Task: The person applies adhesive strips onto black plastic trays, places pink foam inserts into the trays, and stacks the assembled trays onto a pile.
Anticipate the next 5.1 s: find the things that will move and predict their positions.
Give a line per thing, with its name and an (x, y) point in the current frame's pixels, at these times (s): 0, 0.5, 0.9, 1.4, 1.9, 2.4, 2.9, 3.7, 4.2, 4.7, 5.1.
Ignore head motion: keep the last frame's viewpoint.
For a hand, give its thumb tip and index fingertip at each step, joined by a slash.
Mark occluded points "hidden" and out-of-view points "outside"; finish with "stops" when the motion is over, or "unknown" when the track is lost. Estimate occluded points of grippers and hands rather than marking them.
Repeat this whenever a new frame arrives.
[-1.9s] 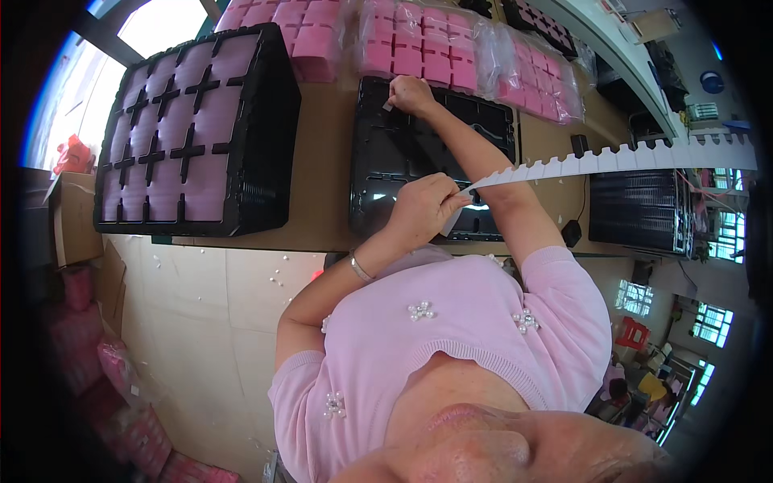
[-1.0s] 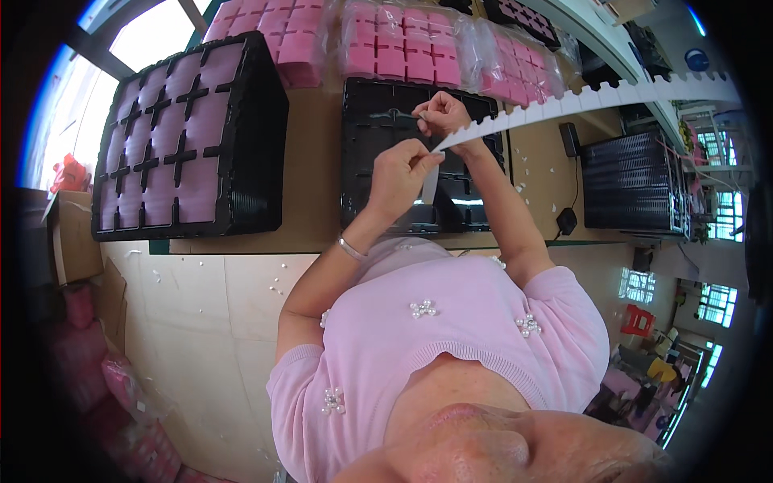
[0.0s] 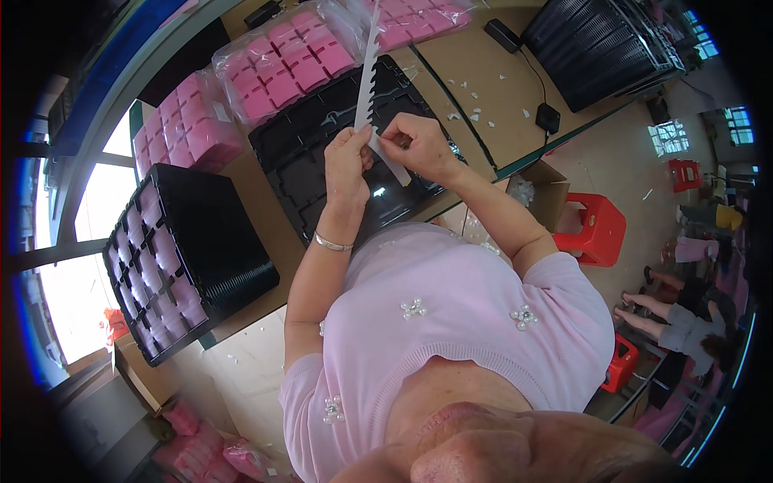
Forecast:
long white notched adhesive strip: (367, 75) (380, 64) (480, 23) (508, 36) (436, 36) (370, 74) (379, 70) (382, 92) (349, 99) (361, 104) (354, 113)
short strip of white backing paper: (396, 169) (385, 168) (405, 194) (407, 193) (396, 183) (394, 168) (401, 168) (403, 170) (379, 209) stops
left hand: (368, 127)/(361, 142) (376, 144)/(374, 156) (399, 165)/(390, 176) (405, 166)/(397, 175) (390, 157)/(383, 167) (379, 139)/(376, 155) (389, 137)/(385, 154) (394, 152)/(388, 168) (365, 175)/(363, 193) stops
right hand: (381, 145)/(387, 140) (387, 84)/(392, 83) (382, 78)/(386, 75) (387, 73)/(389, 73) (403, 83)/(406, 83) (387, 135)/(387, 134) (397, 145)/(402, 146) (407, 176)/(416, 176) (431, 153)/(435, 150) (439, 148)/(438, 150) (434, 171)/(434, 169)

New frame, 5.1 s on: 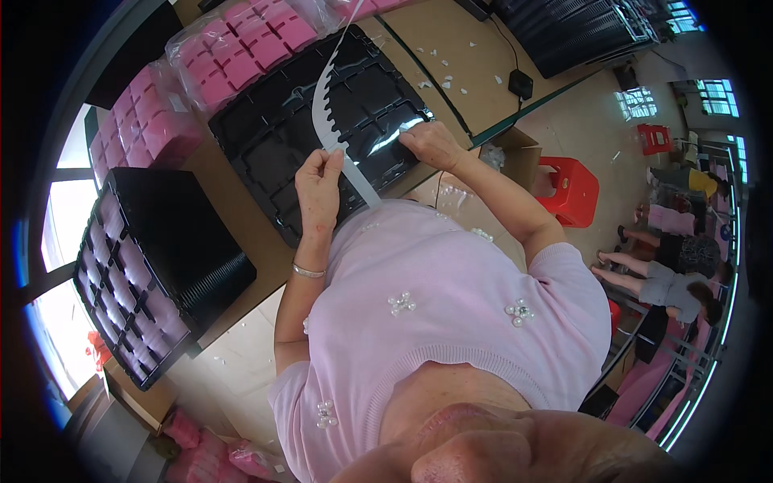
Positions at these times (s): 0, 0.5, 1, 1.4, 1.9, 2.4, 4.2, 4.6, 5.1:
long white notched adhesive strip: (324, 85) (328, 85) (331, 60) (336, 66) (502, 164) (330, 92) (486, 12) (480, 8) outside
short strip of white backing paper: (361, 184) (367, 177) (372, 165) (351, 143) (412, 223) (391, 229) (473, 137) (506, 163) hidden
left hand: (339, 152)/(339, 172) (346, 143)/(344, 163) (341, 129)/(340, 147) (335, 134)/(338, 148) (414, 212)/(401, 211) (394, 213)/(379, 213) (457, 91)/(453, 101) (438, 87)/(432, 100) (445, 90)/(440, 93)
right hand: (410, 142)/(409, 139) (377, 128)/(375, 125) (353, 135)/(359, 136) (362, 153)/(367, 150) (298, 192)/(299, 187) (304, 181)/(305, 178) (494, 117)/(488, 123) (524, 144)/(519, 149) (521, 153)/(539, 146)

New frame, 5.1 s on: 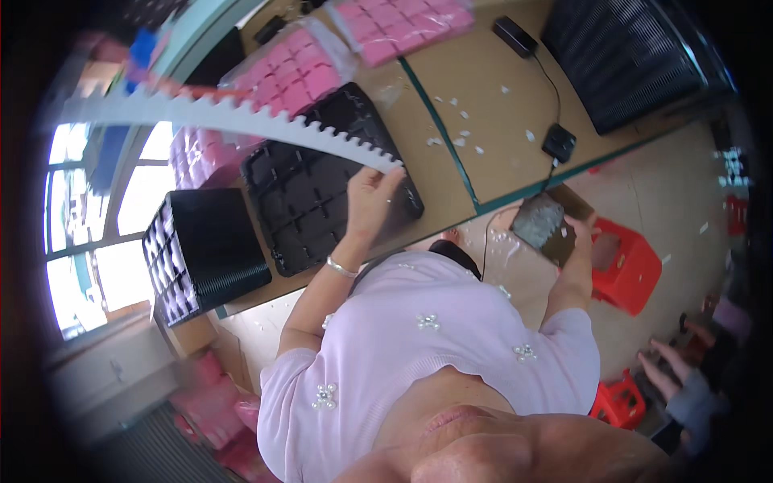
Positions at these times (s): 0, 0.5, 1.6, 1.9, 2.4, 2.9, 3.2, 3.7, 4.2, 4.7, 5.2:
long white notched adhesive strip: (236, 120) (263, 111) (217, 110) stops
pink foam insert sheet: (284, 75) (284, 75) (284, 75) (284, 85) (270, 92) (266, 87) (260, 93) (274, 155) (284, 183) (296, 198) (313, 185)
left hand: (403, 171)/(403, 172) (400, 220)/(395, 196) (262, 239)/(266, 239) (262, 238)/(263, 238) (247, 206)/(252, 206) (236, 114)/(265, 113) (239, 121)/(242, 124) (259, 190)/(263, 190) (273, 228)/(276, 228) (270, 230)/(247, 228) (257, 170)/(256, 170)
right hand: (572, 221)/(596, 217) (429, 123)/(427, 122) (340, 74)/(352, 63) (342, 68)/(351, 58) (306, 53)/(316, 53) (305, 34)/(308, 38) (315, 60)/(323, 60) (353, 118)/(362, 121) (375, 158)/(383, 161) (387, 159)/(398, 146) (363, 103)/(368, 101)

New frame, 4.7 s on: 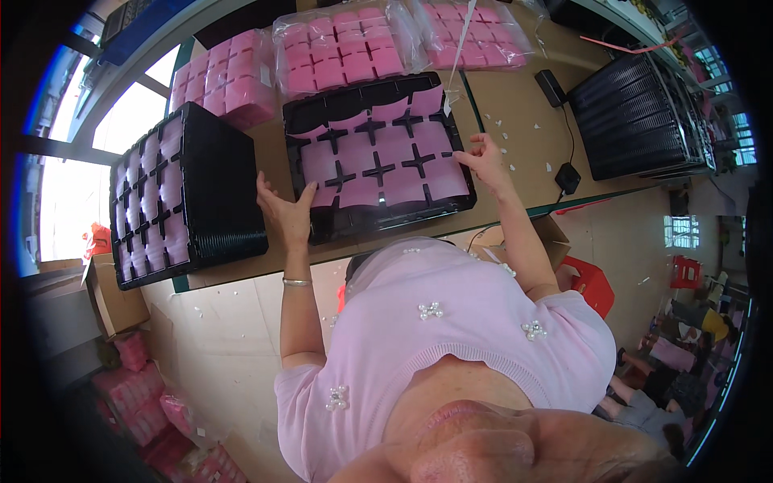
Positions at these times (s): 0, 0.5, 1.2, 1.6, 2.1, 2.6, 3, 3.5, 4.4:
left hand: (308, 183)/(274, 175) (298, 116)/(294, 118) (301, 120)/(295, 121) (297, 121)/(289, 119) (311, 127)/(317, 117) (298, 187)/(311, 169) (313, 221)/(330, 203) (312, 217)/(324, 206) (301, 235)/(299, 223)
right hand: (456, 148)/(464, 140) (431, 93)/(433, 94) (432, 90)/(434, 90) (437, 84)/(438, 80) (434, 102)/(425, 100) (470, 163)/(451, 154) (467, 192)/(444, 185) (476, 185)/(451, 181) (462, 136)/(467, 144)

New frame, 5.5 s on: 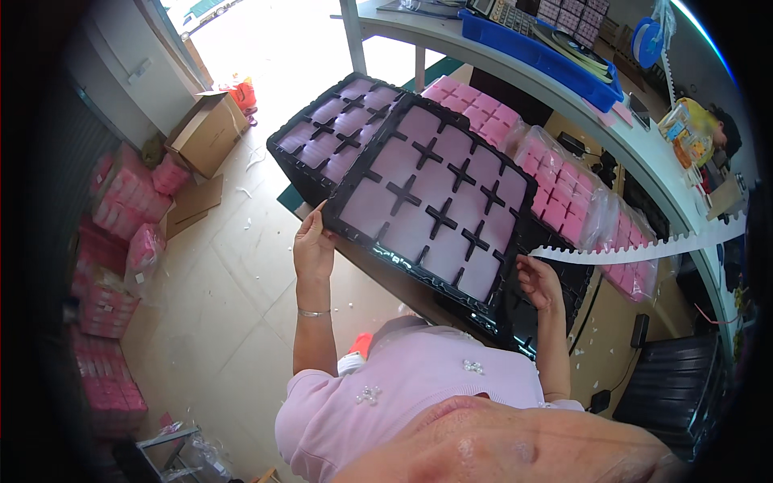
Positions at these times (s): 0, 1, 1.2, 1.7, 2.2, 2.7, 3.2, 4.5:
long white notched adhesive strip: (640, 252) (640, 252) (640, 252) (640, 252) (640, 252) (660, 261) (629, 254) (603, 270)
black plastic tray: (432, 197) (361, 137) (364, 138) (360, 139) (381, 137) stops
pink foam insert sheet: (432, 194) (361, 135) (364, 136) (361, 137) (379, 135) stops
left hand: (317, 211)/(326, 203) (248, 133)/(264, 140) (246, 130)/(262, 136) (247, 134)/(258, 139) (390, 263)/(392, 275) (588, 291)/(578, 286) (542, 272)/(537, 269) (540, 275)/(531, 278)
right hand: (533, 258)/(522, 258) (410, 166)/(441, 189) (406, 165)/(442, 188) (400, 174)/(435, 192) (475, 313)/(473, 312) (546, 340)/(544, 342) (546, 296)/(545, 285) (539, 290)/(540, 292)

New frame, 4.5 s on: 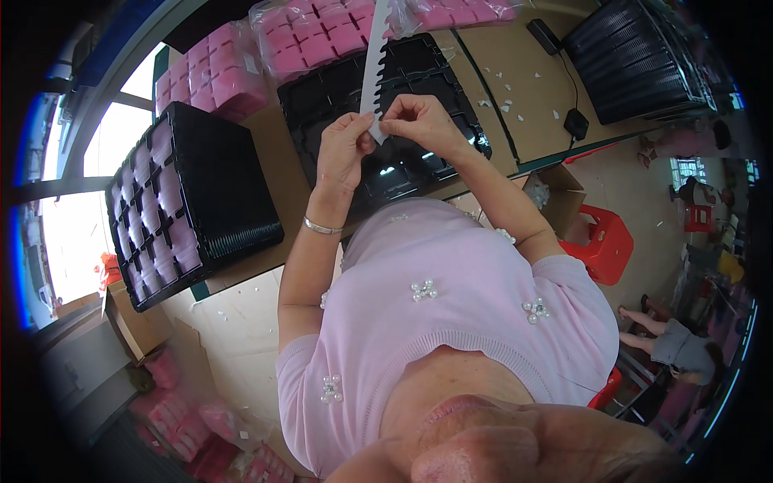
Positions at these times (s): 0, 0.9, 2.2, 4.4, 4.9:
long white notched adhesive strip: (374, 66) (467, 62) (422, 53) (385, 51) (386, 42)
left hand: (370, 113)/(365, 127) (399, 179)/(388, 183) (389, 163)/(378, 169) (374, 113)/(379, 125) (362, 120)/(367, 130)
right hand: (384, 127)/(389, 126) (320, 86)/(324, 83) (317, 95)/(320, 92) (427, 58)/(431, 58) (416, 57)/(420, 51)

